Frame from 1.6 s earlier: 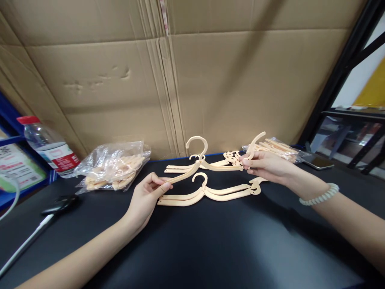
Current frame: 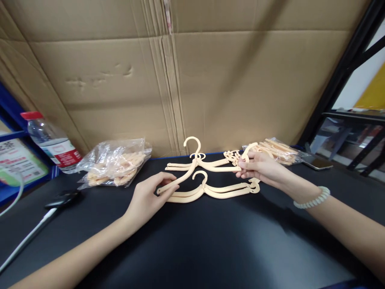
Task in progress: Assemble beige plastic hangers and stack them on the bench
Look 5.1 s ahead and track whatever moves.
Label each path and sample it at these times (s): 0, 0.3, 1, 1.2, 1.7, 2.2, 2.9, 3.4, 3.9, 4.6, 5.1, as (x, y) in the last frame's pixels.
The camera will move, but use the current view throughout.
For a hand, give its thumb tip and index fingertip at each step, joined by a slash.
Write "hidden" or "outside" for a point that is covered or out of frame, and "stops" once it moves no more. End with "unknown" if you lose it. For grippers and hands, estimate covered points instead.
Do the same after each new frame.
beige plastic hanger: (196, 161) (192, 162) (205, 186) (205, 186) (206, 186) (206, 180) stops
beige hanger end piece: (248, 149) (256, 148) (258, 184) (258, 184) hidden hidden hidden hidden (253, 176) stops
left hand: (176, 185)/(174, 182) (171, 185)/(169, 186) (173, 207)/(170, 210) (173, 207)/(170, 210) (177, 203)/(180, 209) (176, 194)/(179, 199) (176, 194)/(180, 197) stops
right hand: (235, 165)/(240, 162) (244, 152)/(240, 155) (261, 189)/(260, 187) (260, 187)/(260, 186) (244, 204)/(235, 189) (239, 192)/(234, 182) (238, 189)/(233, 178) (238, 172)/(235, 167) (244, 162)/(246, 165) (245, 156)/(251, 159) (250, 157)/(251, 161)

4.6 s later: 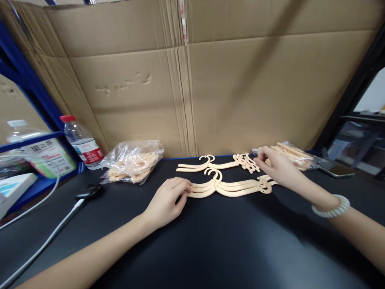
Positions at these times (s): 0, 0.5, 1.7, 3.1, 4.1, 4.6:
beige hanger end piece: (242, 160) (242, 160) (243, 160) (243, 154) (248, 145) (263, 154)
left hand: (184, 193)/(189, 196) (186, 191)/(190, 194) (180, 173)/(184, 171) (183, 177)/(175, 178) stops
right hand: (256, 159)/(263, 163) (262, 160)/(262, 164) (246, 165)/(239, 167) (257, 148)/(260, 147) (251, 157)/(256, 156) (249, 169)/(254, 169)

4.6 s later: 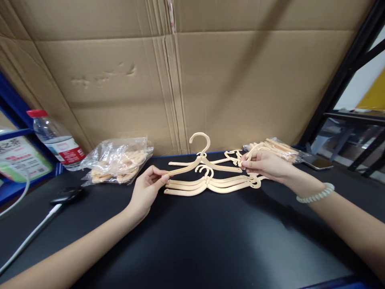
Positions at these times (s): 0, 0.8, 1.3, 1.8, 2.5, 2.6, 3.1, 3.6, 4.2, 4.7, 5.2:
beige plastic hanger: (202, 160) (203, 163) (197, 162) (207, 177) stops
beige hanger end piece: (252, 150) (249, 151) (248, 150) (258, 175) (257, 175) (255, 175) hidden hidden hidden (253, 172) (253, 172)
left hand: (172, 176)/(164, 177) (172, 176)/(163, 178) (179, 186)/(180, 184) (179, 197)/(177, 203) (182, 199)/(183, 200) (184, 199)/(182, 203) (184, 199)/(181, 205) (181, 195)/(179, 200) (181, 197)/(182, 201) (175, 184)/(169, 193) (169, 181)/(167, 184)
right hand: (239, 165)/(244, 165) (240, 171)/(246, 167) (236, 164)/(237, 162) (264, 171)/(258, 168) (255, 170)/(257, 171) (251, 168)/(253, 170) (243, 196)/(248, 191) (242, 187)/(244, 190) (237, 179)/(245, 179) (248, 154)/(258, 160) (250, 151)/(252, 156)

